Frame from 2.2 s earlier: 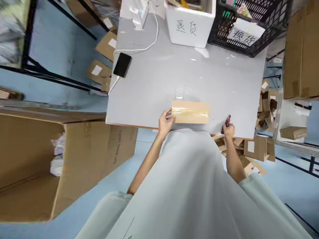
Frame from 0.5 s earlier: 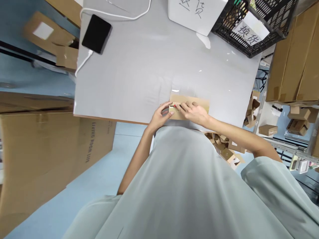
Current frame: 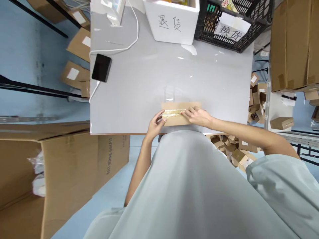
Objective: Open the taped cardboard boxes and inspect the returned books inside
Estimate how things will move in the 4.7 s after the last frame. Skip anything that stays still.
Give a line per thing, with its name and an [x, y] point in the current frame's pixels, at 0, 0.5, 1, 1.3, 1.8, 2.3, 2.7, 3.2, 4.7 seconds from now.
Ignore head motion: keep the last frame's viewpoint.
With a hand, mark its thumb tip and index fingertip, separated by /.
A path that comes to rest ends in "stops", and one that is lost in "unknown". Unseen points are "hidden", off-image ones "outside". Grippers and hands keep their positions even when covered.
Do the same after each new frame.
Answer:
small taped cardboard box: [181, 114] [187, 115] [190, 114] [187, 113] [172, 116] [172, 116] [171, 116] [173, 119] [174, 118]
red and black utility knife: [187, 114] [214, 117] [216, 122] [207, 123] [195, 116] [196, 116] [198, 121] [198, 126] [198, 122]
left hand: [166, 118]/[164, 111] [174, 118]/[171, 111] [191, 118]/[196, 102] [195, 115]/[201, 104] [179, 117]/[182, 105] [179, 117]/[182, 106] [178, 117]/[182, 106] [181, 118]/[186, 112] [188, 126]/[187, 115]
right hand: [189, 114]/[185, 114] [218, 118]/[210, 115] [214, 119]/[213, 119] [203, 118]/[205, 119] [194, 120]/[195, 113] [196, 119]/[196, 111] [198, 125]/[196, 117] [198, 129]/[197, 120] [198, 126]/[197, 117]

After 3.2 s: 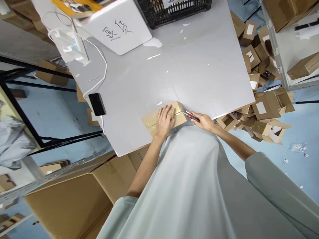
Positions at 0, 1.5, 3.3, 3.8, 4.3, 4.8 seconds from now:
red and black utility knife: [192, 117] [191, 113] [180, 92] [191, 114] [187, 112] [188, 115]
left hand: [171, 117]/[174, 109] [183, 121]/[176, 111] [168, 121]/[165, 113] [173, 116]/[171, 103] [174, 116]/[172, 107] [175, 116]/[173, 107]
right hand: [193, 120]/[189, 111] [191, 116]/[187, 108] [174, 95]/[175, 91] [190, 117]/[188, 110] [187, 116]/[187, 109] [189, 119]/[185, 111]

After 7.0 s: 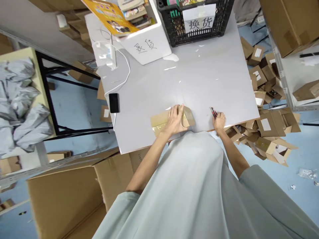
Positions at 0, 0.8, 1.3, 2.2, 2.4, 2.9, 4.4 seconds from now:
small taped cardboard box: [172, 121] [179, 112] [177, 118] [177, 111] stops
red and black utility knife: [215, 115] [211, 118] [211, 118] [216, 115] [214, 114] [201, 112] [195, 116]
right hand: [214, 116]/[215, 113] [186, 121]/[188, 107] [176, 134]/[171, 123] [215, 120]/[217, 117] [213, 119]/[215, 115] [201, 117]/[203, 109] [199, 128]/[194, 113]

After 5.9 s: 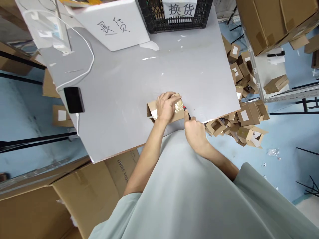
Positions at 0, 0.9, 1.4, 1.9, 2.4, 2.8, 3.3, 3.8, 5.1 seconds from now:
small taped cardboard box: [166, 110] [166, 109] [168, 109] [176, 114] [173, 117] [175, 113] stops
red and black utility knife: [187, 114] [207, 109] [208, 111] [208, 111] [208, 108] [191, 102] [160, 116] [161, 117] hidden
left hand: [174, 99]/[182, 97] [150, 112]/[142, 106] [154, 114]/[152, 109] unknown
right hand: [191, 124]/[186, 110] [207, 113]/[207, 111] [186, 107]/[181, 103] [170, 127]/[164, 122] [207, 111]/[211, 107] [193, 108]/[193, 101] [172, 114]/[166, 113] [172, 115]/[164, 116] unknown

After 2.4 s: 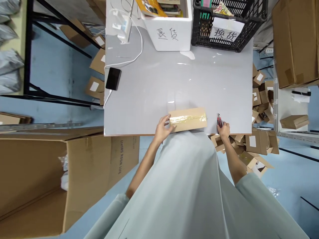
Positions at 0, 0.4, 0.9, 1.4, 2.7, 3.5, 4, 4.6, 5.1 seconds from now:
small taped cardboard box: [187, 120] [190, 117] [191, 117] [191, 117] [191, 118] [193, 113] [185, 113] [193, 110] [193, 110]
red and black utility knife: [220, 122] [208, 113] [179, 117] [180, 118] hidden [213, 112] [201, 111] [185, 120] [180, 118]
left hand: [174, 124]/[170, 115] [179, 122]/[176, 112] [179, 123]/[176, 111] [179, 123]/[176, 112] [205, 131]/[206, 107] [189, 130]/[178, 100] [173, 116]/[172, 106] [179, 110]/[180, 106] [179, 109]/[180, 105]
right hand: [218, 125]/[222, 123] [208, 118]/[209, 112] [188, 118]/[183, 115] [189, 119]/[181, 117] unknown

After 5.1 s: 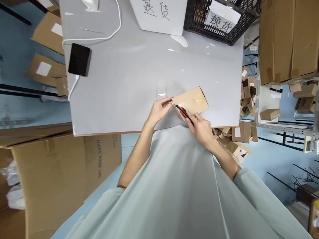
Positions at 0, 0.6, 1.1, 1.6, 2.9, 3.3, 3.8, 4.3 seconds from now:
red and black utility knife: [183, 113] [184, 121] [220, 108] [212, 117] stops
left hand: [175, 103]/[175, 98] [174, 103]/[174, 97] [180, 114]/[168, 101] [186, 107]/[177, 98] [169, 102]/[169, 102] [171, 111]/[169, 104] [172, 124]/[170, 117] [177, 121]/[185, 114]
right hand: [188, 119]/[186, 111] [189, 128]/[183, 120] [218, 113]/[219, 108] [211, 115]/[211, 116] [202, 109]/[201, 104] [207, 92]/[205, 95] [203, 91]/[202, 93] [188, 109]/[185, 109]

